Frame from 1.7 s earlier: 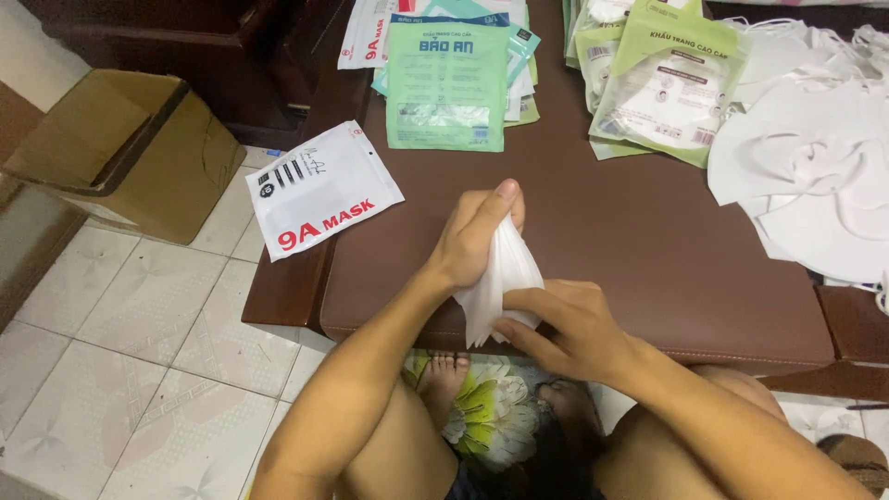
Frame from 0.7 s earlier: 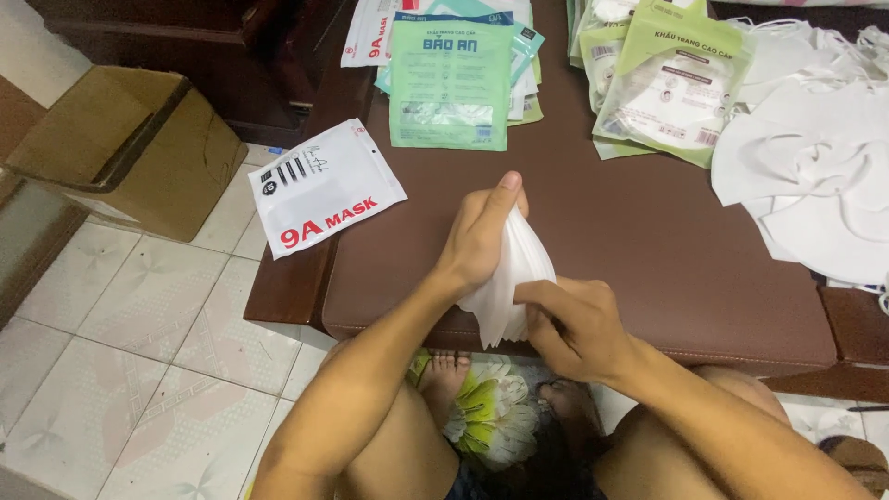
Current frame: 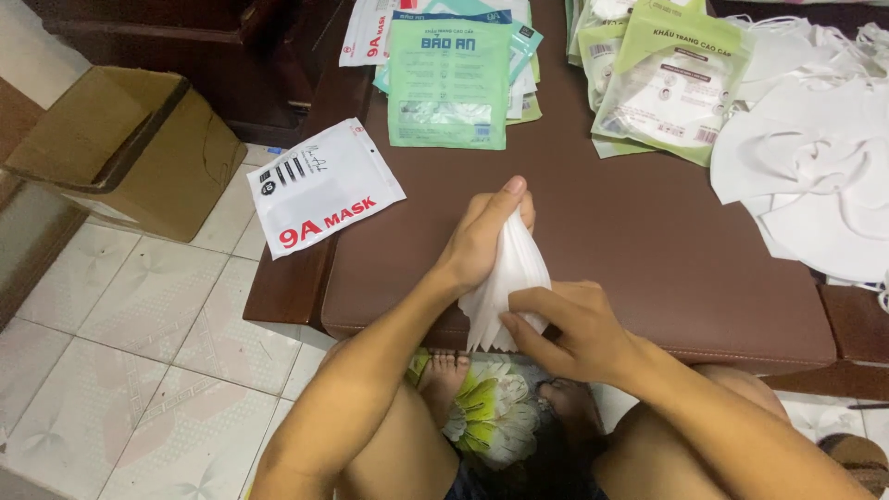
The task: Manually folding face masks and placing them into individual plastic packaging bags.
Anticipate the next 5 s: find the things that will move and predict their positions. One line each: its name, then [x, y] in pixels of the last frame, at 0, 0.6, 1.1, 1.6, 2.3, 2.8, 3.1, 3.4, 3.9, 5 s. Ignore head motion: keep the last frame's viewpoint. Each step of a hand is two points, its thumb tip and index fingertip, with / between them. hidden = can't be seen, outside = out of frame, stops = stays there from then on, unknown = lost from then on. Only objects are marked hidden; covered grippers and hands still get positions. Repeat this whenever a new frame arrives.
stack of white face masks: [506, 278] [508, 275] [509, 273] [508, 272] [511, 260] [551, 248] [545, 244] [542, 242] [541, 251] [577, 199]
left hand: [513, 173]/[518, 232] [505, 169]/[517, 231] [503, 168]/[514, 231] [498, 168]/[512, 231] [490, 165]/[502, 211] [563, 214]/[541, 197] [547, 213]/[524, 180] [532, 215]/[521, 189] [546, 212]/[532, 186] [551, 201]/[544, 184]
right hand: [513, 316]/[503, 311] [527, 310]/[513, 308] [516, 315]/[512, 309] [521, 313]/[520, 299] [539, 291]/[556, 264] [578, 215]/[592, 192] [550, 232]/[581, 198] [547, 240]/[581, 195] [568, 225]/[584, 226] [582, 168]/[575, 184]

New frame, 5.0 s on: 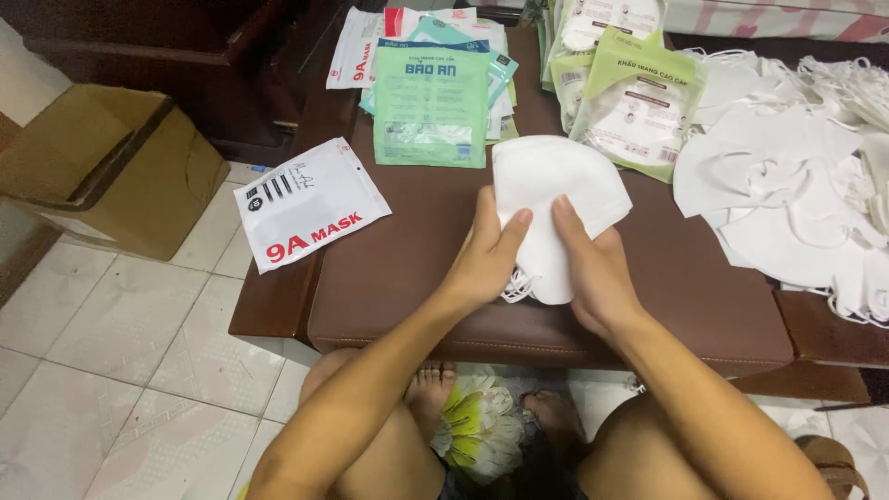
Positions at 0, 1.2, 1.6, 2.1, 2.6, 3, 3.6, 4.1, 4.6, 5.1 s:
stack of white face masks: [550, 211] [497, 247] [485, 293] stops
left hand: [526, 213]/[520, 198] [444, 154]/[478, 197] [493, 191]/[496, 260] [476, 187]/[485, 253] [475, 187]/[483, 251] [476, 191]/[482, 253] [473, 192]/[480, 252] stops
right hand: [553, 182]/[548, 197] [477, 297]/[499, 272] [510, 307]/[509, 285] [524, 289]/[520, 278] [515, 300]/[504, 295] [517, 301]/[538, 302] [512, 307]/[506, 292] [514, 305]/[509, 302] [521, 303]/[518, 294] [511, 309]/[507, 295]

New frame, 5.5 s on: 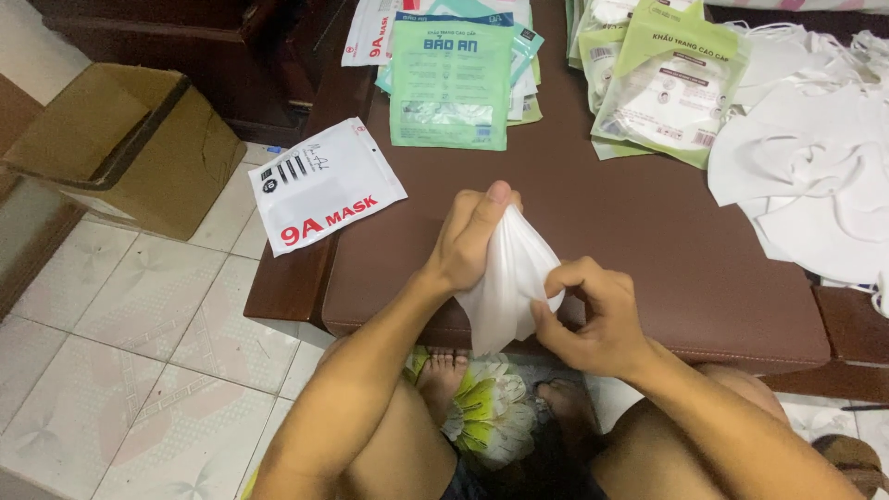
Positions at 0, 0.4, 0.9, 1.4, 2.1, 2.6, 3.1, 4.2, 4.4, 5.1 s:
right hand: [535, 303]/[550, 297] [538, 301]/[524, 291] [528, 300]/[524, 293] [541, 309]/[547, 293] [528, 311]/[522, 298] [540, 306]/[517, 304] [537, 311]/[547, 315] [528, 310]/[534, 315] [539, 310]/[546, 316] [528, 314]/[517, 302]

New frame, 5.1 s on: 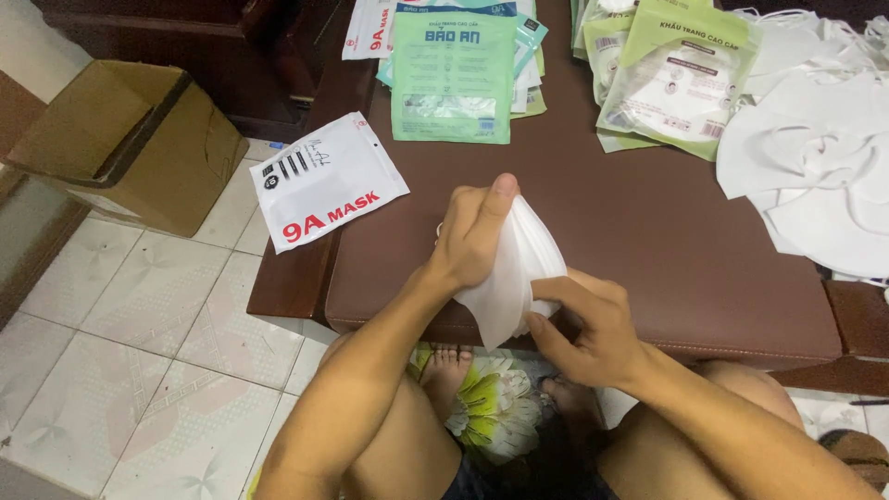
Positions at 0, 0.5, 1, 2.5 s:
stack of white face masks: [514, 269] [515, 267] [514, 269] [555, 206]
left hand: [500, 174]/[495, 235] [491, 170]/[495, 234] [504, 176]/[492, 235] [540, 190]/[519, 158]
right hand: [531, 309]/[520, 297] [538, 305]/[531, 301] [532, 307]/[514, 302] [566, 201]/[574, 196]

